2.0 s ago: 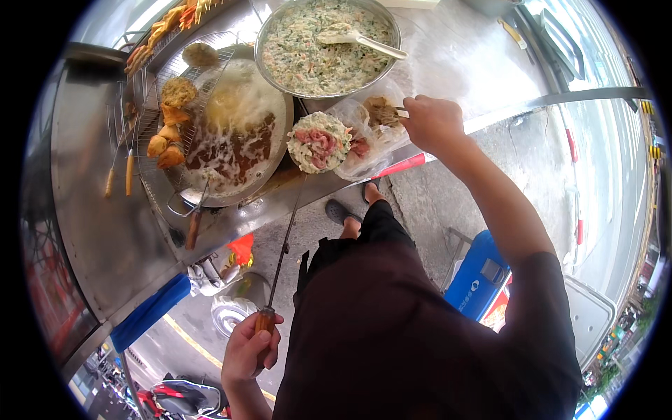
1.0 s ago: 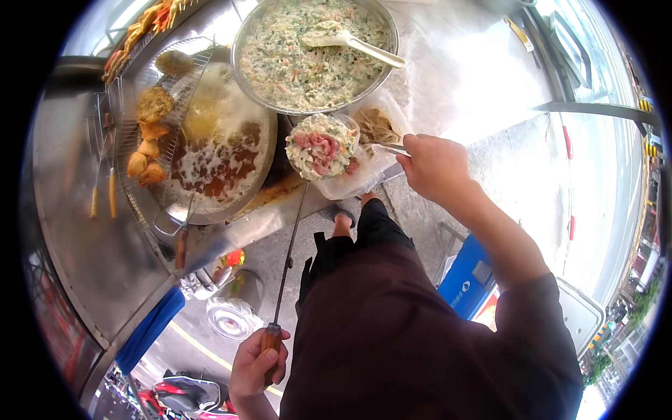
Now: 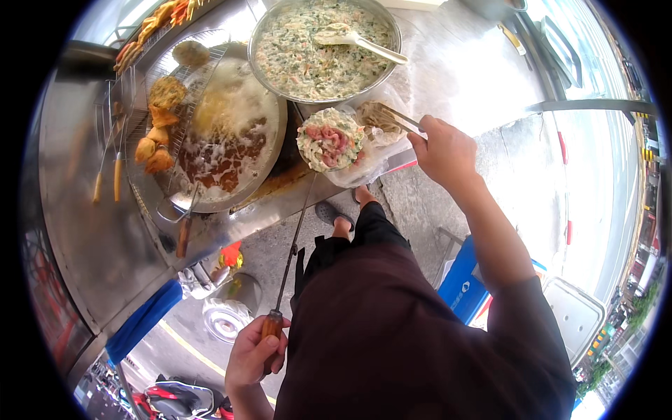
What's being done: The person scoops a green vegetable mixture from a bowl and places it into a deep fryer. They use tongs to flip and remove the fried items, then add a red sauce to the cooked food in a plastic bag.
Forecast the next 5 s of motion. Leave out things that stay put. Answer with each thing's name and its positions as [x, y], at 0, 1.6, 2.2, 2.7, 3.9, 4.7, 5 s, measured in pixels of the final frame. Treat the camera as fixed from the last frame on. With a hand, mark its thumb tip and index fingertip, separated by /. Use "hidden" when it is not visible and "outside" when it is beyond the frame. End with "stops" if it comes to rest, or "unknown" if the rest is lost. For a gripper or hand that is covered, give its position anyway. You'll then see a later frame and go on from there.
small metal tongs: [402, 120] [403, 128] [370, 154] [419, 145] [415, 133] [369, 150] [403, 128]
right hand: [413, 138]/[426, 137] [427, 147]/[433, 148] [396, 161]/[404, 153] [436, 151]/[447, 147] [433, 147]/[443, 146] [391, 166]/[400, 153] [420, 151]/[428, 143]

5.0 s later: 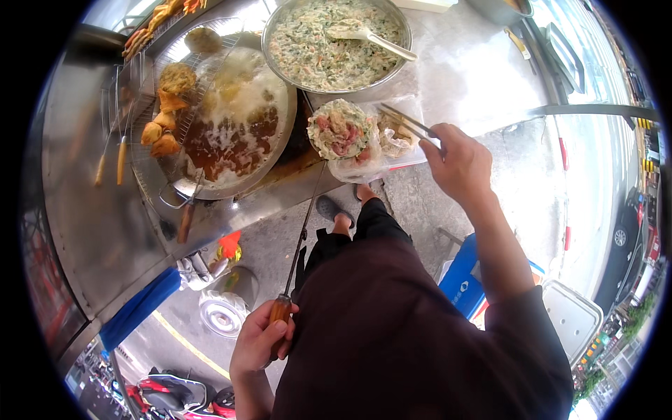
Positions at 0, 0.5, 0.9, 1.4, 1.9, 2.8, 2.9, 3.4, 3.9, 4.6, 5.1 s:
long metal fritter ladle with wooden handle: [340, 130] [344, 131] [351, 129] [342, 131] [341, 131] [340, 131] [339, 130] [338, 130] [346, 127] [315, 94] [289, 52]
small metal tongs: [412, 123] [429, 124] [389, 127] [414, 129] [427, 130] [425, 146] [427, 139] [421, 130] [392, 137] [406, 134] [411, 133]
white plastic serving spoon: [370, 37] [370, 37] [370, 37] [370, 37] [370, 37] [370, 37] [370, 37] [370, 37] [370, 37] [370, 37] [363, 15]
right hand: [428, 145]/[435, 139] [443, 139]/[453, 141] [410, 146]/[417, 143] [426, 141]/[435, 140] [435, 145]/[446, 144] [436, 162]/[446, 160] [438, 158]/[448, 156] [435, 149]/[445, 149] [413, 157]/[423, 154] [413, 125]/[428, 114] [403, 31]/[396, 27]

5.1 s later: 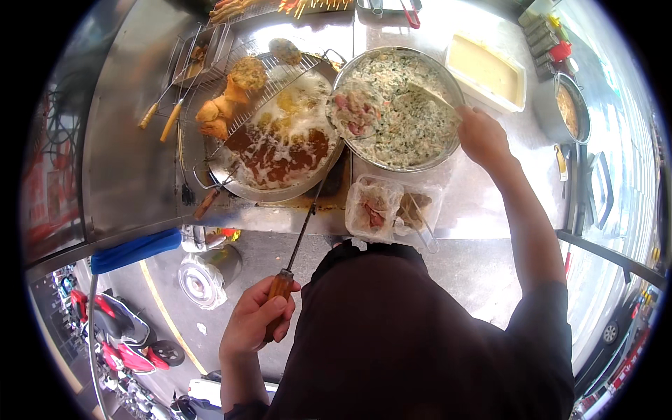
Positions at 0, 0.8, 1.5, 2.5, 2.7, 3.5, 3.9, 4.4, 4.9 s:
long metal fritter ladle with wooden handle: [354, 112] [350, 109] [383, 110] [381, 94] [393, 100] [392, 110] [396, 119] [399, 119] [390, 113]
white plastic serving spoon: [433, 96] [405, 152] [399, 102] [453, 131] [423, 97] [394, 107] [404, 80] [403, 102] [418, 106]
left hand: [284, 298]/[296, 289] [295, 297]/[308, 287] [309, 281]/[318, 274] [301, 280]/[321, 274] [306, 285]/[321, 279] [307, 273]/[317, 269] [311, 282]/[319, 277] [303, 274]/[315, 271] [289, 277]/[306, 276]
right hand: [460, 122]/[457, 115] [433, 171]/[426, 168] [436, 141]/[426, 121] [472, 165]/[466, 140] [453, 142]/[447, 116] [448, 104]/[417, 100] [447, 88]/[428, 82] [450, 106]/[434, 98] [458, 129]/[443, 107]

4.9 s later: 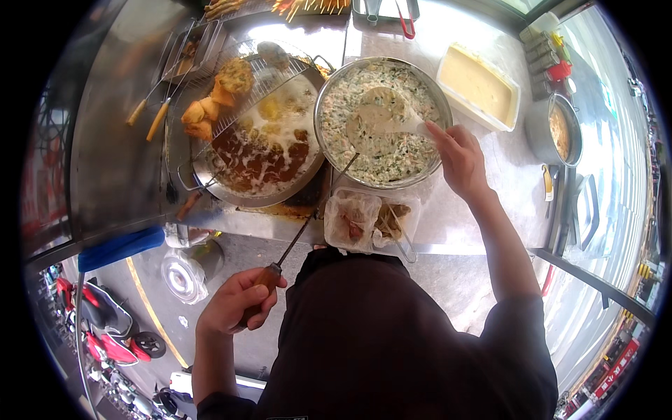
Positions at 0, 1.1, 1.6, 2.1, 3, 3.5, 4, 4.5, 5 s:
long metal fritter ladle with wooden handle: [373, 129] [363, 143] [365, 127] [366, 112] [366, 127] [377, 123] [367, 128] [364, 133] [369, 133]
white plastic serving spoon: [402, 123] [384, 116] [415, 126] [390, 155] [411, 108] [419, 90] [407, 106] [400, 111] [394, 111]
left hand: [265, 287]/[282, 286] [268, 295]/[278, 289] [273, 286]/[289, 282] [279, 271]/[296, 267] [279, 286]/[293, 280] [284, 289]/[294, 281] [281, 289]/[292, 282] [272, 294]/[288, 288] [272, 306]/[285, 295]
right hand: [442, 147]/[429, 124] [429, 132]/[413, 122] [444, 165]/[437, 147] [424, 181]/[416, 174] [452, 129]/[439, 131] [455, 112]/[443, 109] [454, 133]/[443, 129] [440, 145]/[428, 126] [435, 140]/[419, 122]

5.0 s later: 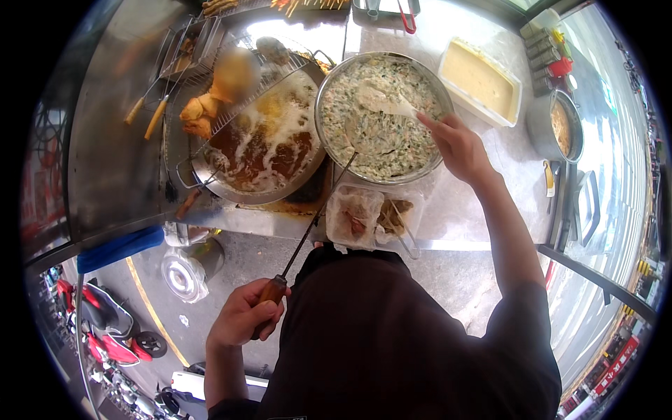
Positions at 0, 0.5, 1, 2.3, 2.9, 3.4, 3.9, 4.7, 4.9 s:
long metal fritter ladle with wooden handle: [371, 128] [363, 128] [333, 113] [346, 120] [347, 122] [346, 122] [345, 122] [380, 134] [382, 134]
white plastic serving spoon: [395, 106] [400, 107] [377, 164] [420, 108] [394, 120] [419, 138] [407, 136] [378, 133] [416, 101]
left hand: [274, 305]/[287, 294] [275, 301]/[289, 292] [261, 291]/[274, 281] [273, 294]/[287, 285] [271, 293]/[286, 284] unknown
right hand: [437, 136]/[420, 117] [436, 136]/[424, 119] [418, 181]/[411, 174] [447, 144]/[433, 138] [434, 154]/[426, 143] [446, 168]/[432, 161] [446, 169]/[439, 156] [422, 138]/[401, 131] [448, 116]/[434, 107]

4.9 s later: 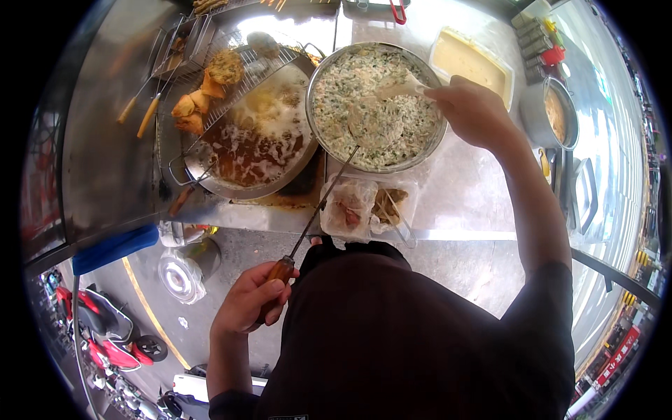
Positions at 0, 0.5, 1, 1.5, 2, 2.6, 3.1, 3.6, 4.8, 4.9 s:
long metal fritter ladle with wooden handle: [374, 122] [347, 93] [344, 95] [353, 112] [357, 107] [370, 87] [349, 90] [347, 99] stops
white plastic serving spoon: [407, 89] [362, 163] [423, 105] [364, 117] [414, 106] [425, 123] [378, 146] [388, 136] [392, 107] [392, 104]
left hand: [280, 282]/[295, 276] [274, 254]/[291, 251] [268, 274]/[282, 265] [274, 282]/[283, 273] [267, 284]/[282, 277] [258, 306]/[285, 294] [269, 290]/[288, 279] [271, 288]/[287, 277] [278, 279]/[294, 270] [278, 280]/[294, 271]
right hand: [440, 104]/[425, 95] [389, 200]/[384, 180] [450, 127]/[441, 124] [406, 140]/[392, 127] [430, 156]/[428, 133] [438, 166]/[441, 140] [399, 196]/[399, 167] [418, 162]/[411, 153] [429, 152]/[423, 136] [430, 150]/[423, 137]

